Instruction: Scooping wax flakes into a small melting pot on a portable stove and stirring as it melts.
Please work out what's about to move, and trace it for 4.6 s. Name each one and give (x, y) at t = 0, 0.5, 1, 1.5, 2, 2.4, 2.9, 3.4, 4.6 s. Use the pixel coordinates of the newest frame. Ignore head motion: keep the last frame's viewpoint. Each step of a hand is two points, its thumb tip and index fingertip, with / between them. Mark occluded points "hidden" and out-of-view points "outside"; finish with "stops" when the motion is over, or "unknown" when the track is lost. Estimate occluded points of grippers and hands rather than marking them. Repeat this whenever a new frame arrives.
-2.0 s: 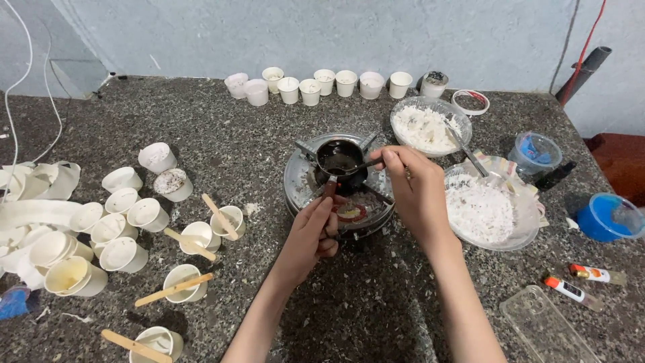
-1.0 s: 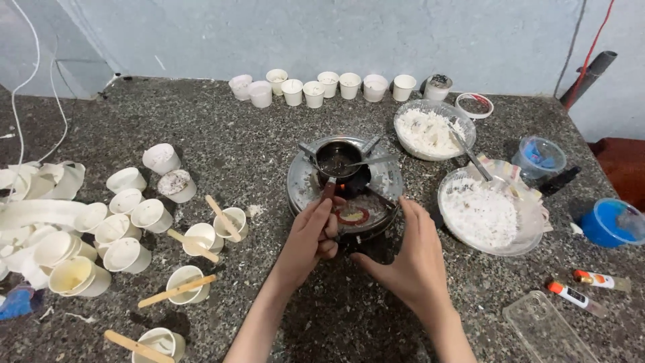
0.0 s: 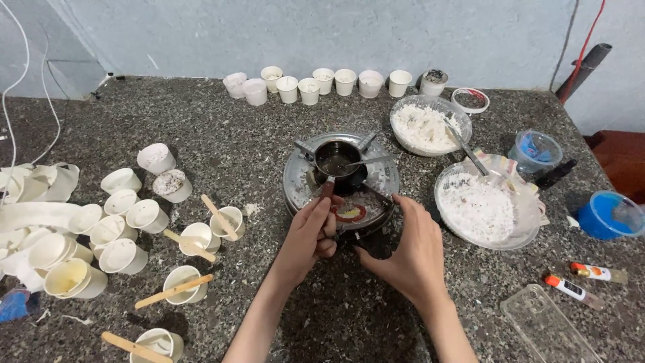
small metal stirring spoon: (368, 161) (368, 161) (368, 161) (370, 161) (359, 158) (354, 167) (352, 165) (360, 168) (368, 165)
right hand: (359, 247)/(394, 196) (359, 248)/(395, 196) (356, 249)/(396, 195) (391, 153)/(386, 146) (369, 155)/(360, 156) (371, 154)/(357, 161) (382, 152)/(364, 158) (383, 150)/(365, 158) (385, 151)/(373, 161)

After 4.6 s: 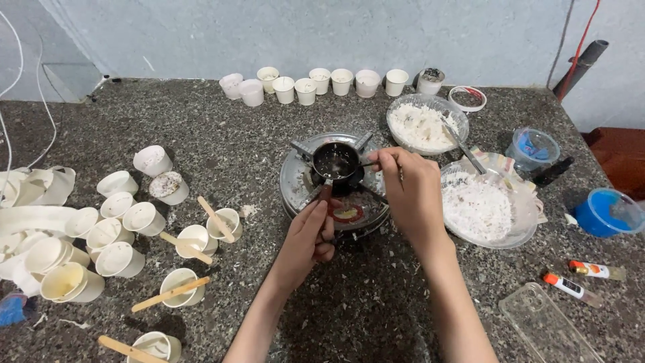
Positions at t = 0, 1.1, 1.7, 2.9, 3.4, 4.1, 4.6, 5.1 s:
right hand: (381, 151)/(369, 161) (364, 156)/(355, 165) (367, 157)/(356, 167) (374, 152)/(364, 158) (365, 157)/(354, 162) (378, 156)/(363, 158) (384, 150)/(369, 154) (384, 148)/(368, 156)

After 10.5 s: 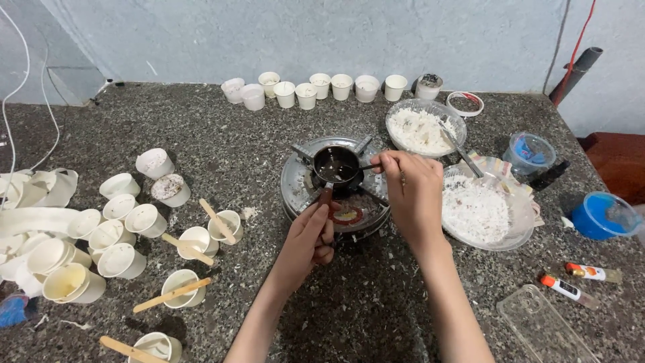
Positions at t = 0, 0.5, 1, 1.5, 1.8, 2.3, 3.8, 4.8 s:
right hand: (385, 154)/(375, 163) (379, 158)/(366, 164) (387, 153)/(371, 165) (375, 161)/(360, 168) (386, 154)/(372, 165) (377, 159)/(361, 170) (384, 155)/(368, 161) (401, 150)/(397, 157)

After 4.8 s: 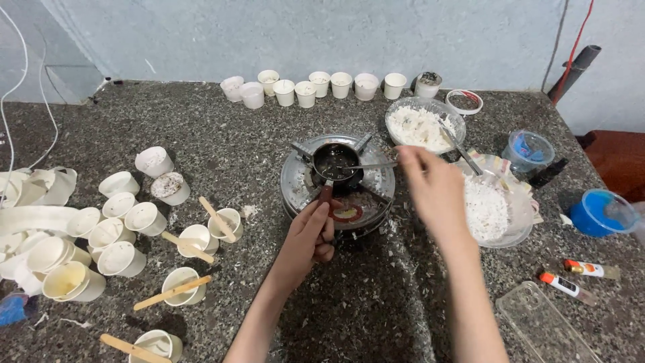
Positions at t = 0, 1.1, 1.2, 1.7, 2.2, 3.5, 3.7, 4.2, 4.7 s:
small dark glass dropper bottle: hidden (419, 232) (418, 232) (415, 229) (418, 224) (381, 139) (363, 146) (357, 149) (351, 155)
small black bottle cap: hidden (417, 222) (415, 222) hidden hidden (418, 247) stops
right hand: (401, 146)/(396, 154) (408, 234)/(422, 232) (400, 235)/(426, 224) (419, 238)/(434, 238) (406, 234)/(423, 225) (403, 133)/(386, 133) (370, 145)/(369, 138) (348, 152)/(358, 139) (342, 160)/(353, 146)

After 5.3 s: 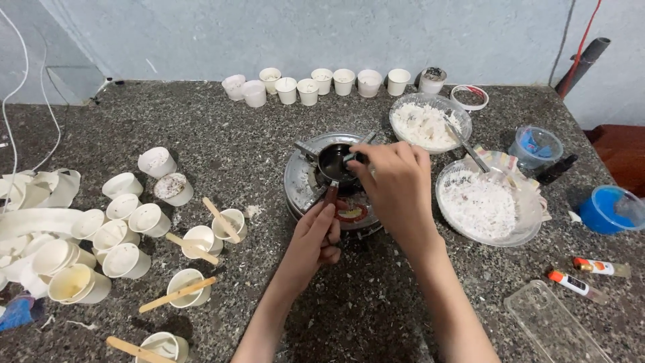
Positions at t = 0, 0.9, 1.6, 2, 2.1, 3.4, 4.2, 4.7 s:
small black melting pot with wooden handle: (341, 164) (341, 166) (342, 166) (340, 165) (340, 166) (342, 166) (342, 162) (356, 167)
small metal stirring spoon: (371, 169) (371, 169) (371, 169) (357, 166) (357, 169) (365, 162) (384, 166) (384, 166)
small dark glass dropper bottle: (355, 158) (426, 227) (413, 231) hidden hidden hidden hidden hidden
left hand: (330, 204)/(352, 204) (331, 206)/(350, 210) (329, 204)/(352, 209) (329, 205)/(350, 209) (328, 205)/(350, 210) (331, 205)/(351, 211) (332, 199)/(356, 211) (351, 213)/(375, 220)
right hand: (348, 162)/(355, 149) (416, 234)/(425, 222) (394, 180)/(407, 171) (375, 157)/(362, 158) (380, 156)/(364, 164) (392, 153)/(371, 161) (409, 182)/(420, 179) (360, 218)/(348, 231)

